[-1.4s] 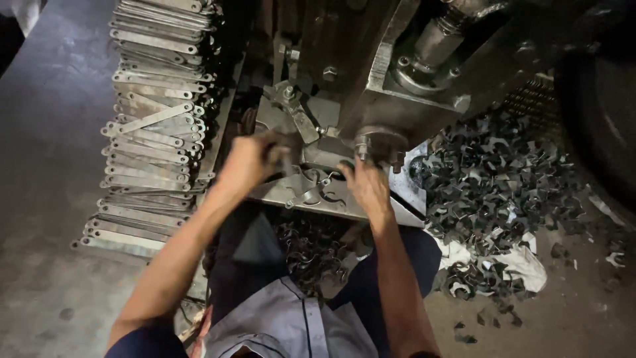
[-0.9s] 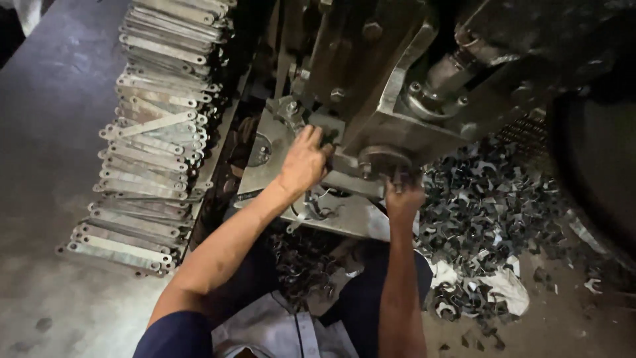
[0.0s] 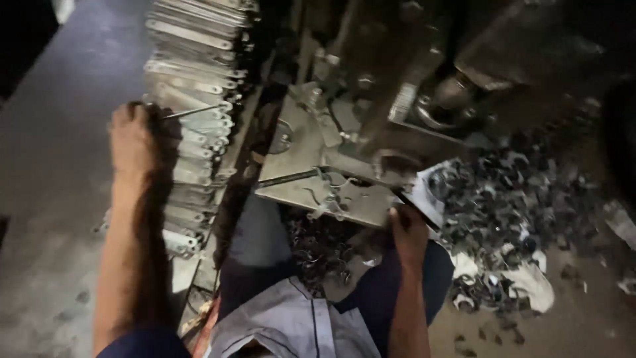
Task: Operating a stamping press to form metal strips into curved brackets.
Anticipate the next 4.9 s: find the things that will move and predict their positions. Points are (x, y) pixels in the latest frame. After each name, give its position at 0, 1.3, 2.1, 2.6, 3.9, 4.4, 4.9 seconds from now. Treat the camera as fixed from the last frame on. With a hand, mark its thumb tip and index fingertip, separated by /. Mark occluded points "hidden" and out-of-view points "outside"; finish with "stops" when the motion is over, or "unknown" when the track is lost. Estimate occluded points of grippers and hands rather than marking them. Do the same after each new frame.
flat metal strip: hidden hidden (224, 143) (378, 155) hidden hidden hidden
flat metal strip: hidden hidden hidden (163, 129) (185, 134) (367, 166) (378, 156)
left hand: (151, 125)/(147, 116) (276, 158)/(287, 140) (229, 145)/(237, 137) (346, 145)/(354, 140) (173, 133)/(176, 118) (344, 150)/(351, 145) (334, 159)/(342, 145)
right hand: (397, 214)/(402, 210) (429, 196)/(432, 188) (379, 204)/(383, 194) (411, 181)/(407, 184) (389, 212)/(392, 205) (394, 192)/(385, 179) (421, 184)/(430, 177)

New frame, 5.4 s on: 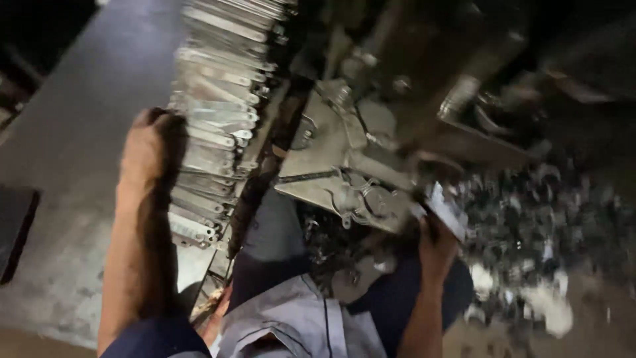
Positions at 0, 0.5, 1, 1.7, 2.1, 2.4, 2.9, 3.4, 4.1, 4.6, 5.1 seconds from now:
flat metal strip: (199, 129) (200, 119) (391, 166) hidden hidden hidden hidden hidden hidden hidden hidden
flat metal strip: hidden hidden hidden hidden (198, 124) (201, 125) (281, 135) (394, 153) hidden hidden hidden
flat metal strip: hidden hidden hidden hidden hidden hidden hidden hidden (202, 131) (224, 124) (404, 154)
left hand: (176, 127)/(178, 115) (170, 113)/(178, 115) (366, 144)/(370, 141) (308, 155)/(323, 137) (165, 132)/(167, 124) (181, 120)/(177, 122) (278, 145)/(287, 123) (367, 145)/(376, 136) (179, 134)/(178, 127) (219, 135)/(227, 122) (373, 148)/(383, 139)
right hand: (422, 219)/(427, 216) (420, 218)/(424, 215) (411, 185)/(402, 178) (456, 212)/(459, 205) (417, 221)/(419, 219) (418, 219)/(419, 217) (391, 179)/(406, 165) (429, 176)/(441, 168) (424, 226)/(427, 222) (400, 199)/(407, 192) (430, 182)/(428, 174)

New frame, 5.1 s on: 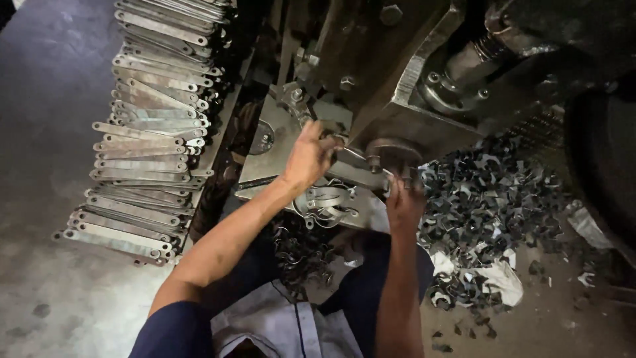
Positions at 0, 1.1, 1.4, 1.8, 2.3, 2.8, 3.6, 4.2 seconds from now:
flat metal strip: hidden (150, 158) (152, 148) (334, 171) (361, 158) hidden hidden hidden
flat metal strip: hidden hidden hidden hidden hidden (161, 157) (304, 180) (356, 151)
left hand: (330, 153)/(338, 144) (117, 169)/(117, 164) (136, 165)/(141, 147) (317, 150)/(318, 146) (333, 150)/(336, 139) (148, 171)/(152, 150) (293, 163)/(296, 154) (325, 150)/(330, 137)
right hand: (388, 180)/(385, 173) (387, 211)/(391, 208) (380, 213)/(381, 208) (366, 185)/(358, 183) (392, 169)/(408, 161) (394, 211)/(398, 207) (350, 178)/(361, 166) (395, 164)/(409, 157)

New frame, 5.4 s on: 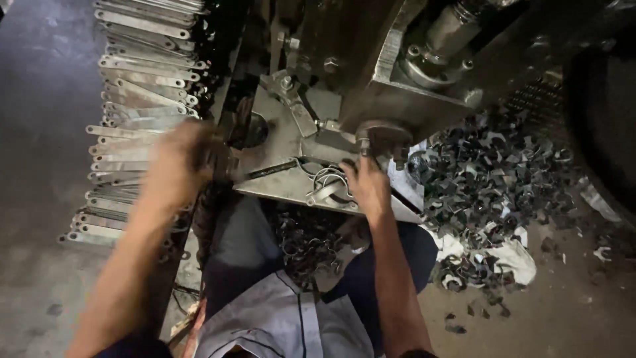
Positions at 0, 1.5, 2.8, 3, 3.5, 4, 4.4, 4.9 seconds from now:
flat metal strip: hidden (109, 174) (344, 157) hidden hidden hidden hidden hidden
bunch of curved metal brackets: (330, 187) (330, 187) (330, 187) (334, 180) (316, 219) hidden hidden hidden
flat metal strip: hidden hidden hidden hidden hidden hidden (134, 151) (121, 164)
left hand: (203, 153)/(211, 128) (89, 165)/(94, 165) (317, 139)/(323, 121) (317, 173)/(331, 154) (310, 242)/(314, 221) (187, 180)/(194, 159) (86, 148)/(100, 153) (91, 164)/(96, 163)
right hand: (345, 167)/(358, 152) (380, 194)/(385, 190) (385, 150)/(404, 140) (360, 164)/(364, 156) (321, 227)/(321, 216) (350, 216)/(355, 212) (359, 207)/(365, 203) (358, 204)/(362, 200)

